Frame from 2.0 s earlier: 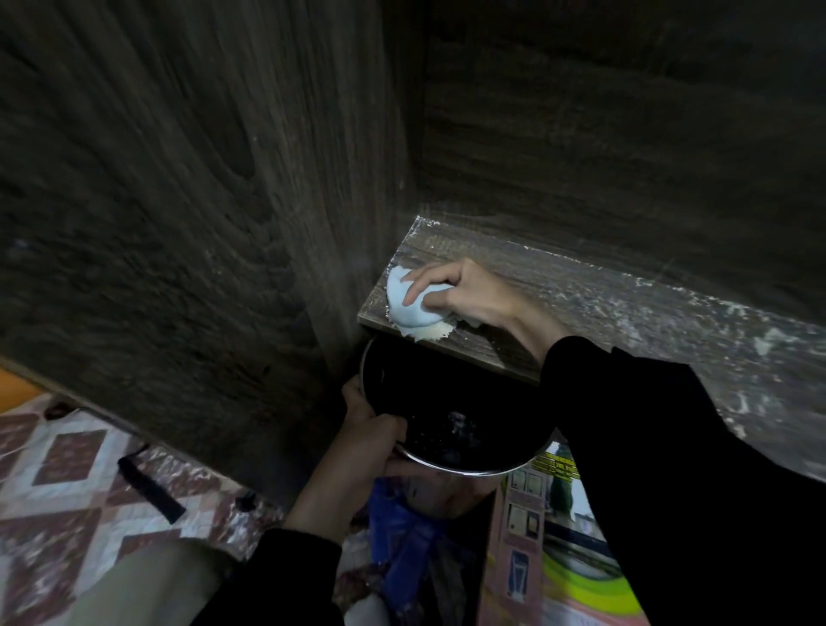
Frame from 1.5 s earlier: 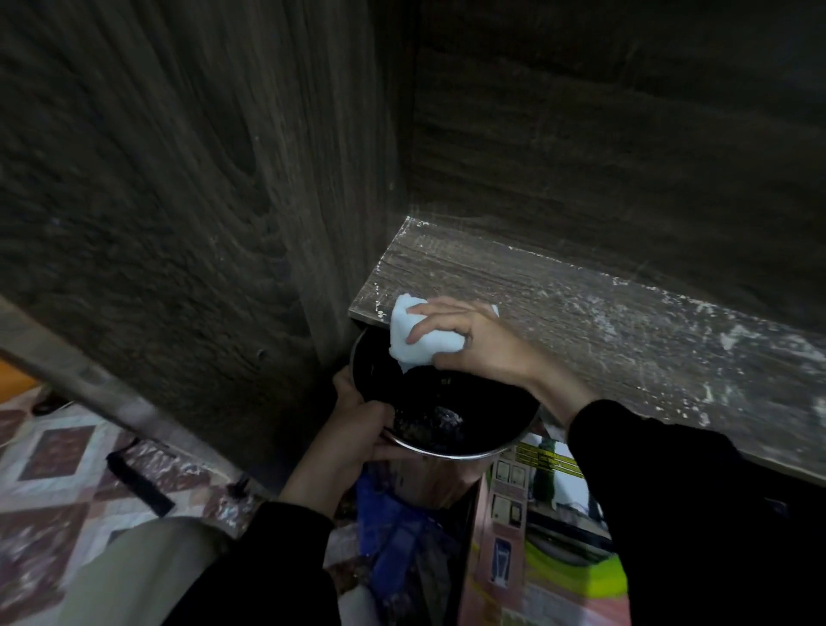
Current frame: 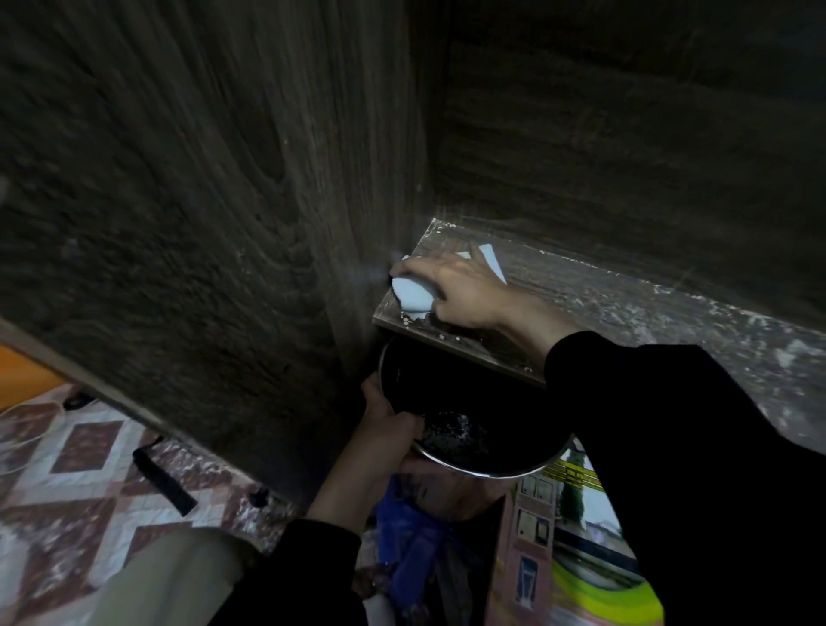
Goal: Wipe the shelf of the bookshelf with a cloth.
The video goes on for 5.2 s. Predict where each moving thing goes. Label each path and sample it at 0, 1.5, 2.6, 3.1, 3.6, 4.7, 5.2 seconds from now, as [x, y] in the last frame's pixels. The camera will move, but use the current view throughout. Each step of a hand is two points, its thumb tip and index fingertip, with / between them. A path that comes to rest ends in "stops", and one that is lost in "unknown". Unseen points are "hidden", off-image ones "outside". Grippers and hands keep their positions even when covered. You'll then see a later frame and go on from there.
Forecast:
light blue cloth: [421, 289] [428, 334] [492, 296] [439, 236] [442, 236] [445, 286] [420, 299]
shiny metal bin with black interior: [470, 423] [471, 423] [469, 417] [459, 414] [457, 411] [470, 415] [463, 415]
right hand: [436, 306]/[392, 273] [449, 334]/[402, 323] [509, 283]/[506, 239] [447, 254]/[428, 216] [423, 250]/[430, 214] [439, 296]/[425, 267] [402, 277]/[393, 269]

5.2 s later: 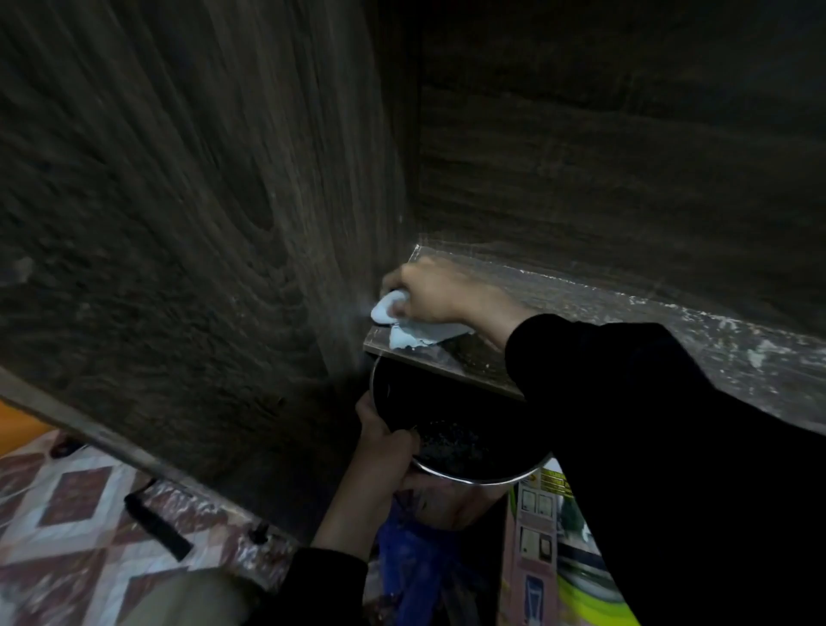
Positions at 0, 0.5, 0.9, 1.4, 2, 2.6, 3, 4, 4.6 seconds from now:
light blue cloth: [408, 324] [483, 367] [425, 273] [400, 310] [608, 316] [505, 324] [528, 335] outside outside
shiny metal bin with black interior: [457, 435] [463, 436] [436, 432] [452, 436] [462, 437] [465, 441] [461, 443] [475, 453] [479, 458]
left hand: [417, 440]/[396, 384] [417, 442]/[398, 386] [416, 439]/[394, 384] [412, 437]/[394, 385] [412, 441]/[396, 394] [417, 442]/[403, 394] [426, 442]/[411, 392] [431, 441]/[420, 391] [436, 442]/[427, 393]
right hand: [390, 305]/[380, 297] [461, 359]/[441, 346] [395, 293]/[410, 266] [400, 347]/[394, 339] [613, 324]/[602, 291] [523, 335]/[501, 302] [508, 362]/[513, 317] outside outside

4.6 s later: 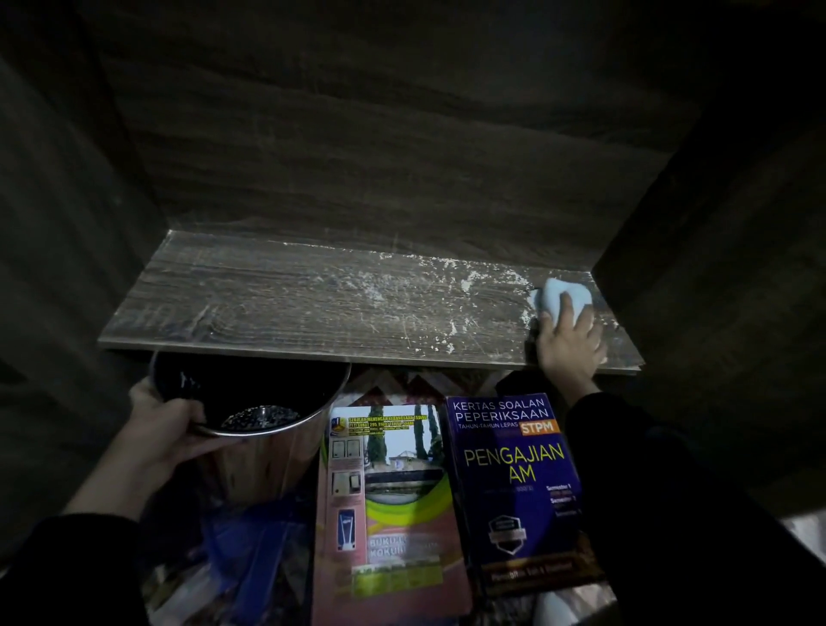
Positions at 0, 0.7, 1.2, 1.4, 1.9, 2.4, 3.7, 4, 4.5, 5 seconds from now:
light blue cloth: [563, 302] [422, 291] [284, 294] [244, 312] [239, 327] [257, 279] [464, 255] [585, 286] [576, 277] [516, 274]
shiny metal bin with black interior: [253, 421] [252, 419] [241, 420] [233, 421] [242, 419] [245, 413] [249, 420] [255, 420] stops
right hand: [548, 314]/[569, 295] [389, 308]/[410, 290] [272, 320]/[277, 280] [254, 341]/[239, 300] [266, 333]/[244, 305] [244, 303]/[244, 272] [482, 248]/[467, 236] [618, 270]/[631, 262] [559, 289]/[583, 268] [484, 282]/[508, 259]

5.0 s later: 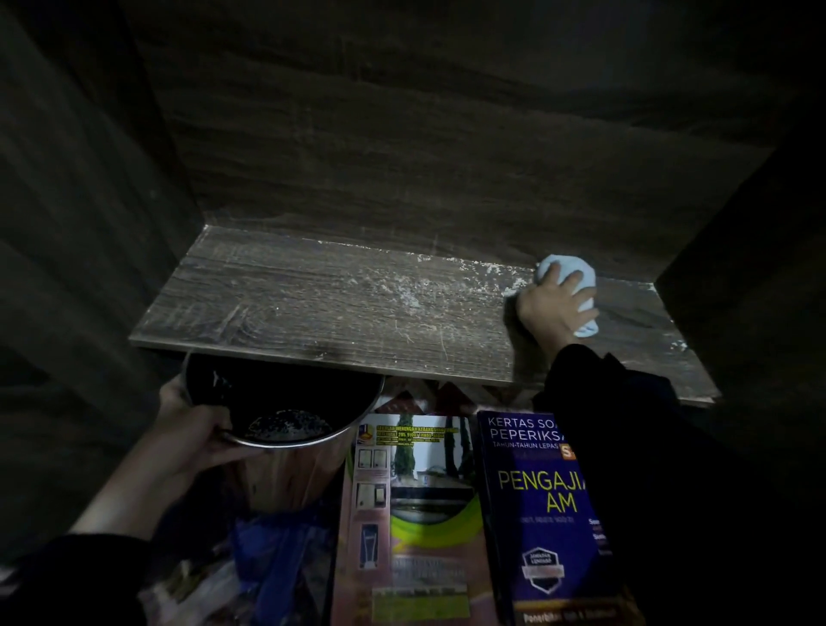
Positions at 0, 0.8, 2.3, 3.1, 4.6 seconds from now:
light blue cloth: [568, 284] [503, 267] [629, 286] [424, 265] [273, 339]
shiny metal bin with black interior: [284, 426] [284, 427] [285, 426] [284, 424] [265, 425]
right hand: [531, 290]/[559, 266] [504, 270]/[511, 241] [611, 294]/[625, 277] [405, 283]/[413, 246] [296, 374]/[266, 335]

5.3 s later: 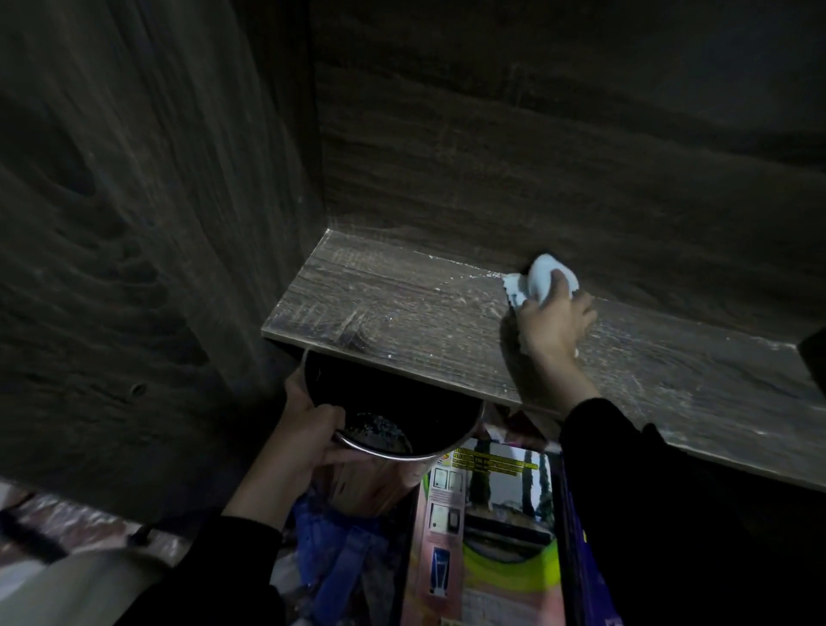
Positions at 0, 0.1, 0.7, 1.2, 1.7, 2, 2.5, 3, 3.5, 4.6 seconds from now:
light blue cloth: [543, 284] [534, 288] [375, 293] [422, 341] [541, 339] [398, 325] [461, 270] [406, 256] [349, 234] [315, 283]
shiny metal bin with black interior: [385, 428] [385, 427] [385, 424] [384, 431] [382, 435] [363, 438] [361, 420] [346, 418] [340, 419] [356, 411]
left hand: [343, 420]/[328, 367] [343, 420]/[328, 366] [342, 418]/[329, 362] [338, 420]/[325, 364] [339, 420]/[327, 373] [335, 418]/[321, 367] [319, 415]/[299, 363] [313, 419]/[294, 362] stops
right hand: [530, 302]/[556, 273] [499, 303]/[534, 272] [390, 316]/[362, 278] [442, 351]/[422, 309] [510, 360]/[534, 325] [389, 356]/[385, 305] [447, 288]/[467, 255] [372, 272]/[394, 240] [327, 251]/[334, 235] [312, 310]/[289, 292]

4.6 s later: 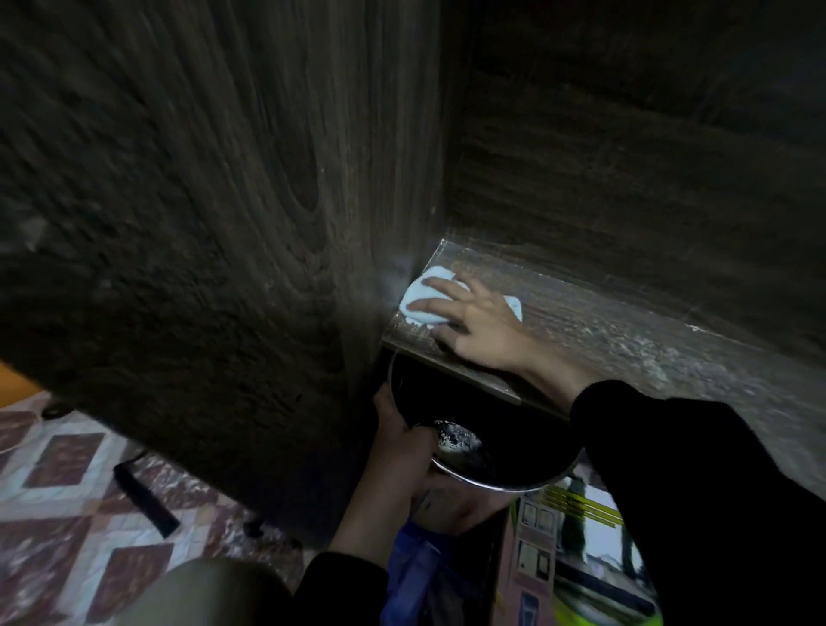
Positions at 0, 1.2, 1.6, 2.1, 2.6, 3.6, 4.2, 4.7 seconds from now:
light blue cloth: [436, 297] [488, 400] [524, 328] [486, 284] [556, 352] outside [655, 325] [803, 382]
shiny metal bin with black interior: [474, 439] [471, 445] [470, 444] [476, 447] [478, 448] [494, 455] stops
left hand: [427, 441]/[409, 372] [428, 435]/[408, 375] [431, 438]/[410, 377] [432, 436]/[415, 378] [437, 437]/[414, 381] [458, 433]/[443, 383] stops
right hand: [432, 325]/[408, 303] [491, 391]/[451, 386] [503, 348]/[502, 311] [500, 308]/[486, 262] [582, 381]/[563, 328] outside [620, 328]/[632, 305] [738, 378]/[765, 366]

